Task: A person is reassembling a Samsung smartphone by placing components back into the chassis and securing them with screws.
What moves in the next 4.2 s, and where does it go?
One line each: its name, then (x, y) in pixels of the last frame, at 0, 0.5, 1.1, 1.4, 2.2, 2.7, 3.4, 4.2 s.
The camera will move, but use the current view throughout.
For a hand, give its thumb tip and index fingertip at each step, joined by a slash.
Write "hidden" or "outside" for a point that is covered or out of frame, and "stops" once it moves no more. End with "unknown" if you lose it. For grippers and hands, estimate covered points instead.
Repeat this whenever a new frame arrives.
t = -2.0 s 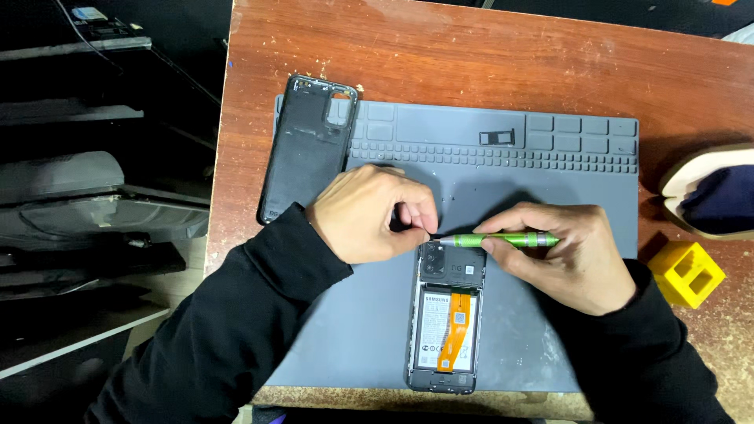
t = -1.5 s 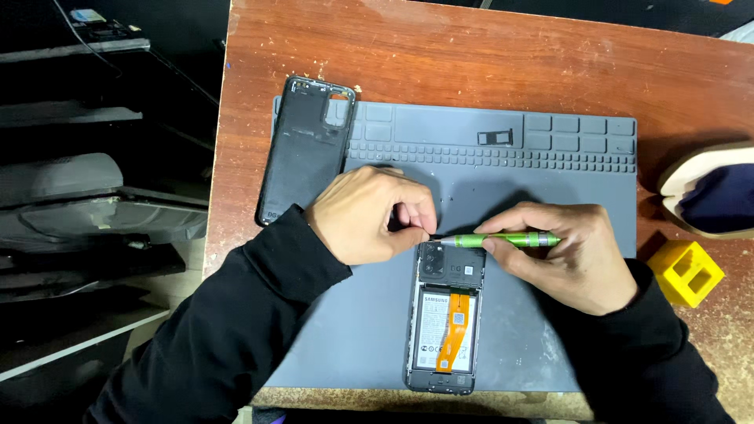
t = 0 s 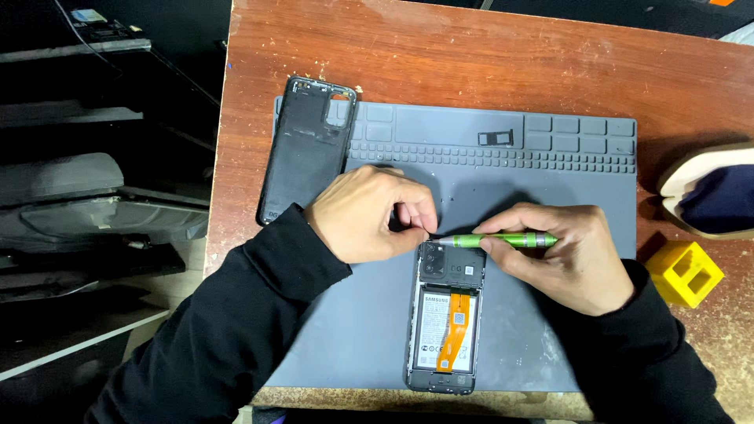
green precision screwdriver: (496, 240) (494, 244) (494, 246) (493, 247) (493, 249) (484, 254) (459, 248) (462, 245)
right hand: (482, 244)/(476, 239) (480, 248)/(476, 243) (480, 249)/(474, 244) (481, 248)/(475, 245) (480, 249)/(478, 251) (477, 254)/(481, 257) (440, 255)/(476, 235) (449, 248)/(461, 242)

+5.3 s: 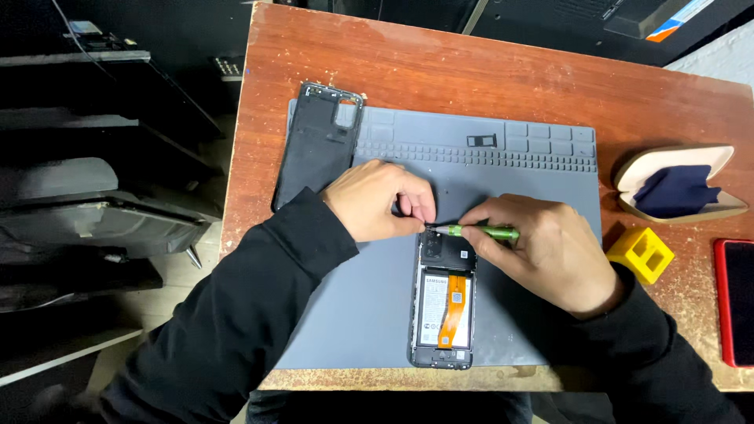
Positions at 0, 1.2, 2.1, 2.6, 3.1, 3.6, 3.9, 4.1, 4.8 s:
green precision screwdriver: (477, 232) (506, 254) (506, 264) stops
black tweezers: hidden (501, 223) (509, 229) (515, 214) (473, 212) (469, 213) (468, 214) (472, 223) hidden
left hand: (414, 222)/(424, 223) (420, 224)/(424, 227) (423, 207)/(431, 209) (424, 207)/(432, 207) (420, 204)/(429, 207) stops
right hand: (470, 231)/(467, 226) (504, 262)/(509, 251) (515, 231)/(524, 230) (503, 213)/(507, 206) (461, 216)/(452, 211) (457, 217)/(451, 212) (455, 218)/(451, 213) (444, 222)/(446, 217) (443, 218)/(450, 219)

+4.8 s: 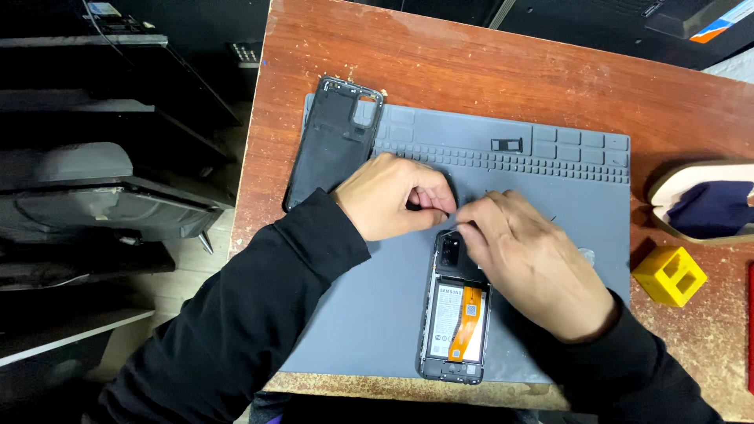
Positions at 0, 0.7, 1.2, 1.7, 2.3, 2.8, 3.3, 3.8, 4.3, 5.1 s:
green precision screwdriver: (526, 279) (526, 279) (526, 279) (526, 279) (526, 279) (526, 279) (526, 279) (539, 245) (525, 222) (525, 261)
black tweezers: hidden hidden hidden hidden hidden (568, 227) (549, 232) stops
left hand: (434, 215)/(448, 215) (435, 215)/(449, 214) (433, 214)/(448, 214) (433, 215)/(449, 214) (434, 215)/(448, 215) (453, 199)/(462, 202) (449, 186)/(456, 180) (449, 189)/(455, 184) stops
right hand: (463, 229)/(470, 230) (447, 232)/(482, 245) (448, 233)/(475, 237) (447, 235)/(482, 248) (447, 236)/(476, 238) (560, 224)/(559, 217) (542, 259)/(547, 254) (543, 256)/(548, 245) (531, 223)/(525, 216) (525, 267)/(524, 251)

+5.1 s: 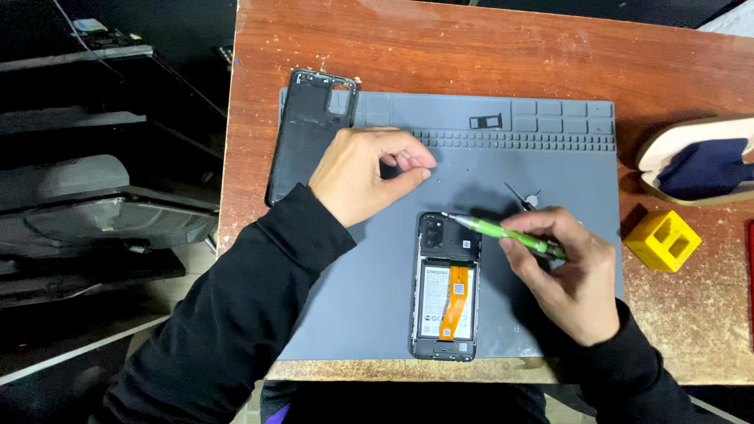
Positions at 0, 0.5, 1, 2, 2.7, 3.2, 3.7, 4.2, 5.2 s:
green precision screwdriver: (504, 234) (490, 251) (485, 250) (484, 251) (459, 241) (447, 231) (445, 229) (451, 223) (459, 225)
left hand: (423, 171)/(427, 166) (422, 175)/(429, 176) (425, 179)/(429, 180) (425, 182)/(430, 181) stops
right hand: (505, 241)/(503, 225) (493, 253)/(495, 244) (487, 247)/(485, 242) (486, 248)/(486, 242) (455, 240)/(465, 232) (432, 223)/(468, 224) (420, 240)/(454, 210) (439, 226)/(459, 216) (449, 228)/(462, 223)

